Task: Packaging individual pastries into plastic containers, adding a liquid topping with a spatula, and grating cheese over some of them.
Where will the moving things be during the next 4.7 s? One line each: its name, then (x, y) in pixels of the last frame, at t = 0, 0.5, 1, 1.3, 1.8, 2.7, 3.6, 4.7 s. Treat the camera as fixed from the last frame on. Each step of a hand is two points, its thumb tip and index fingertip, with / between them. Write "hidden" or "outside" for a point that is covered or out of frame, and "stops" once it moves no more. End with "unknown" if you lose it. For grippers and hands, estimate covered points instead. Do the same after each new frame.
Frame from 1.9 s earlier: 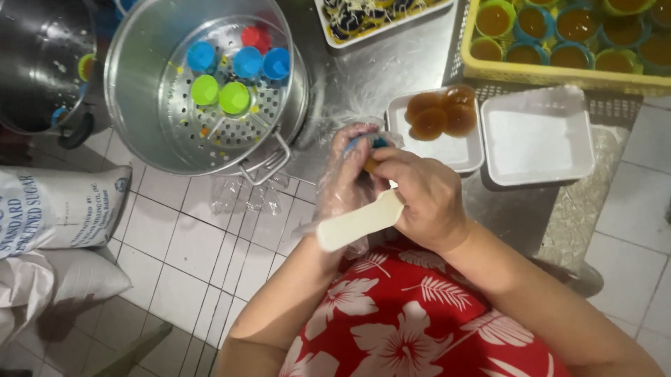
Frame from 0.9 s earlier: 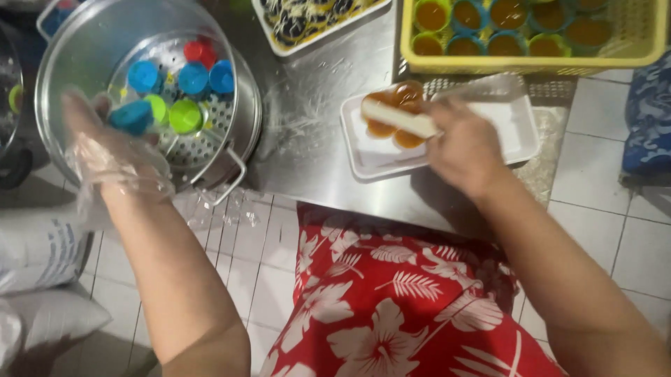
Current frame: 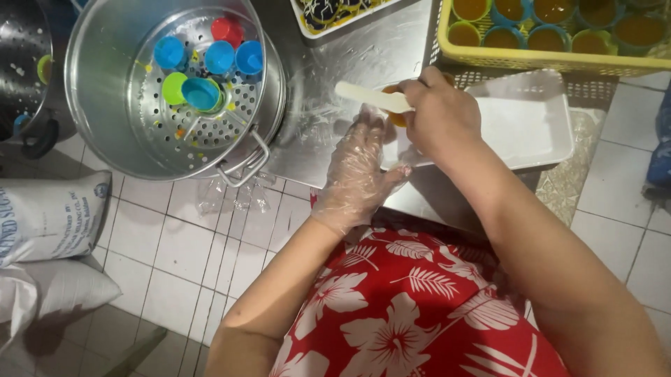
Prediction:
white plastic spatula: (373, 97) (383, 90) (459, 33) outside (370, 126) (391, 146) (404, 159) (358, 210)
green plastic mold cup: hidden hidden hidden outside (336, 128) (354, 145) (361, 144) (362, 150)
round brown pastry: hidden hidden hidden hidden (328, 129) (349, 146) (363, 152) (363, 176)
left hand: (412, 165)/(387, 120) (410, 146)/(396, 106) (378, 134)/(374, 106) (352, 107)/(367, 102) (302, 113)/(340, 112) (344, 131)/(362, 132) (369, 141)/(368, 128) (351, 130)/(363, 138)
right hand: (407, 114)/(398, 90) (421, 111)/(415, 90) outside (478, 31)/(514, 5) (413, 152)/(410, 145) (455, 170)/(447, 163) (389, 179)/(388, 158) (367, 192)/(375, 179)

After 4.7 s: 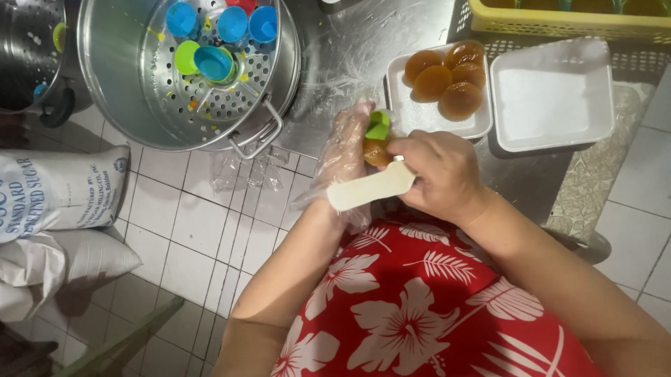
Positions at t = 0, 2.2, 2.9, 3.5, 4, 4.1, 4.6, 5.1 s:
white plastic spatula: (371, 187) hidden (395, 94) (397, 114) (397, 125) (399, 129) (422, 135) (372, 130)
green plastic mold cup: (377, 127) (247, 80) stops
blue plastic mold cup: hidden hidden (362, 97) (361, 118) (368, 116) (371, 117) (360, 112) (373, 117)
round brown pastry: (377, 153) (459, 95) stops
round brown pastry: hidden hidden (355, 99) (356, 117) (360, 120) (363, 122) (360, 121) (379, 147)
left hand: (367, 102)/(379, 112) (409, 54)/(418, 56) (327, 76)/(357, 84) (351, 96)/(369, 97) (354, 95)/(367, 90) (361, 97)/(371, 88) (362, 110)/(363, 101) (384, 133)/(381, 101)

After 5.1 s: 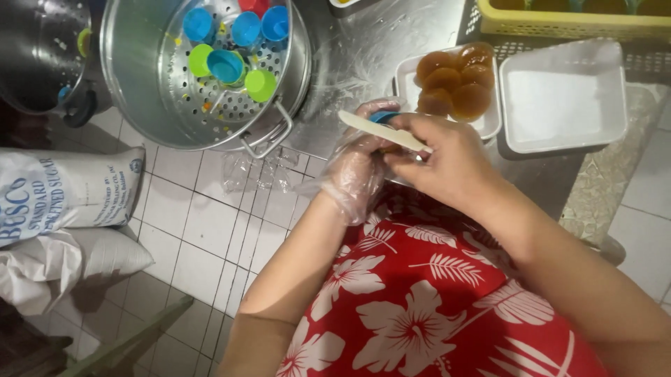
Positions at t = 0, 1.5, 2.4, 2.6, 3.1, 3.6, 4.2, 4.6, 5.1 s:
white plastic spatula: (384, 132) outside hidden hidden (435, 81) (434, 111) (429, 134) (432, 138) (460, 145)
blue plastic mold cup: (384, 119) (229, 57) (225, 60) stops
blue plastic mold cup: hidden hidden hidden (585, 21) (390, 102) (401, 109) (394, 123) stops
round brown pastry: (390, 150) (478, 116) stops
round brown pastry: hidden hidden hidden (598, 12) (387, 100) (400, 108) (388, 127) (391, 132) (399, 134)
left hand: (396, 135)/(392, 104) (177, 18)/(183, 31) (442, 91)/(436, 94) (439, 82)/(435, 78) (359, 70)/(399, 83) (386, 96)/(398, 85) (382, 98)/(410, 102) (412, 101)/(412, 103) (407, 133)/(412, 108)
right hand: (384, 159)/(387, 123) (665, 4)/(664, 9) outside (567, 42)/outside (464, 118)/(452, 108) (493, 162)/(487, 150) (511, 172)/(501, 155) (507, 173)/(489, 146) (434, 165)/(430, 137)

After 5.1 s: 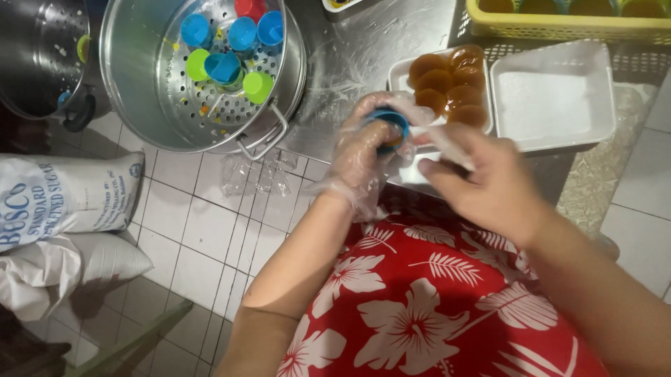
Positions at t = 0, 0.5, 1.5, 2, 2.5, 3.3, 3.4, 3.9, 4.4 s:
white plastic spatula: (449, 147) (380, 156) (404, 121) hidden hidden (368, 97) (369, 96) (386, 107) (389, 126)
blue plastic mold cup: (386, 130) (380, 128) (301, 80) (260, 55) stops
blue plastic mold cup: hidden hidden hidden hidden hidden (333, 104) (338, 103) (353, 122) (359, 116)
round brown pastry: (389, 136) (386, 148) (434, 125) stops
round brown pastry: hidden hidden hidden hidden hidden (332, 104) (337, 103) (351, 122) (356, 119)
left hand: (397, 136)/(402, 111) (381, 117)/(387, 100) (197, 41)/(203, 50) (228, 112)/(189, 30) (349, 89)/(330, 57) (297, 86)/(333, 76) (305, 89)/(343, 75) (333, 106)/(350, 93) (333, 92)/(365, 97)
right hand: (423, 167)/(420, 140) (385, 155)/(385, 135) (451, 132)/(437, 107) (656, 40)/outside unknown

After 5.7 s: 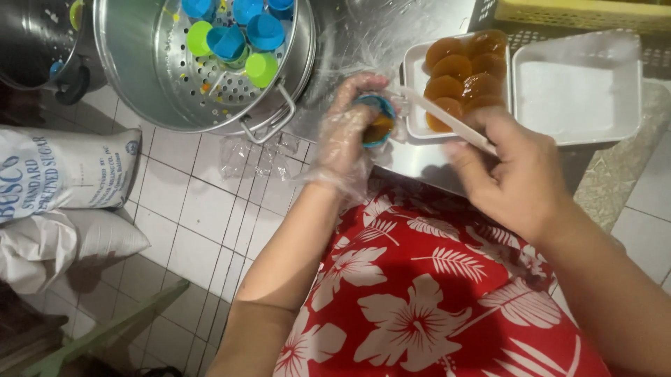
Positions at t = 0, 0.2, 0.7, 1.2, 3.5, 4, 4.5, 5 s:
white plastic spatula: (446, 119) (403, 125) (382, 140) (413, 172) hidden (404, 85) (406, 96) (409, 105)
blue plastic mold cup: (375, 120) (388, 117) (378, 133) (377, 121) (263, 36) stops
blue plastic mold cup: hidden hidden hidden hidden hidden (374, 93) (368, 85) (381, 104)
round brown pastry: (377, 128) (378, 134) (380, 149) (378, 149) (425, 114) stops
round brown pastry: hidden hidden hidden hidden hidden (369, 92) (371, 99) (373, 107)
left hand: (378, 119)/(384, 91) (405, 114)/(405, 82) (368, 99)/(384, 91) (369, 91)/(395, 101) (375, 84)/(386, 74) (338, 69)/(363, 69) (368, 81)/(375, 71) (383, 104)/(360, 80)
right hand: (455, 147)/(456, 134) (399, 153)/(399, 121) (375, 157)/(377, 140) (388, 158)/(394, 146) (569, 3)/outside (452, 113)/(447, 115) (459, 123)/(455, 107) (498, 131)/(486, 134)

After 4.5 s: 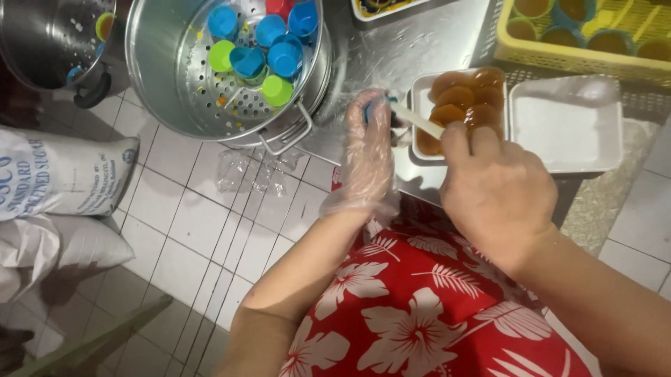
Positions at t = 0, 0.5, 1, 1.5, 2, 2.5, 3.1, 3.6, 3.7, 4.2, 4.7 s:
white plastic spatula: (417, 120) (418, 129) (417, 151) (403, 169) (414, 166) (414, 68) (488, 63) outside (646, 0) outside outside
blue plastic mold cup: (377, 110) (389, 127) (389, 124) (398, 132) (354, 149) (233, 68) (266, 86) stops
round brown pastry: (383, 121) (386, 129) (387, 142) (383, 150) (379, 158) (429, 99) hidden hidden hidden hidden hidden
left hand: (384, 105)/(389, 97) (393, 127)/(380, 103) (396, 124)/(394, 113) (400, 153)/(407, 124) (331, 131)/(332, 130) (202, 49)/(209, 43) (199, 30)/(215, 35) outside outside outside outside
right hand: (466, 147)/(462, 133) (499, 157)/(488, 159) (486, 190)/(472, 164) (403, 180)/(396, 144) (387, 174)/(395, 157) (425, 96)/(439, 110) (469, 70)/(480, 99) (638, 47)/(637, 22) (638, 47)/(634, 39) (613, 31)/(632, 12) (558, 14)/(580, 12)

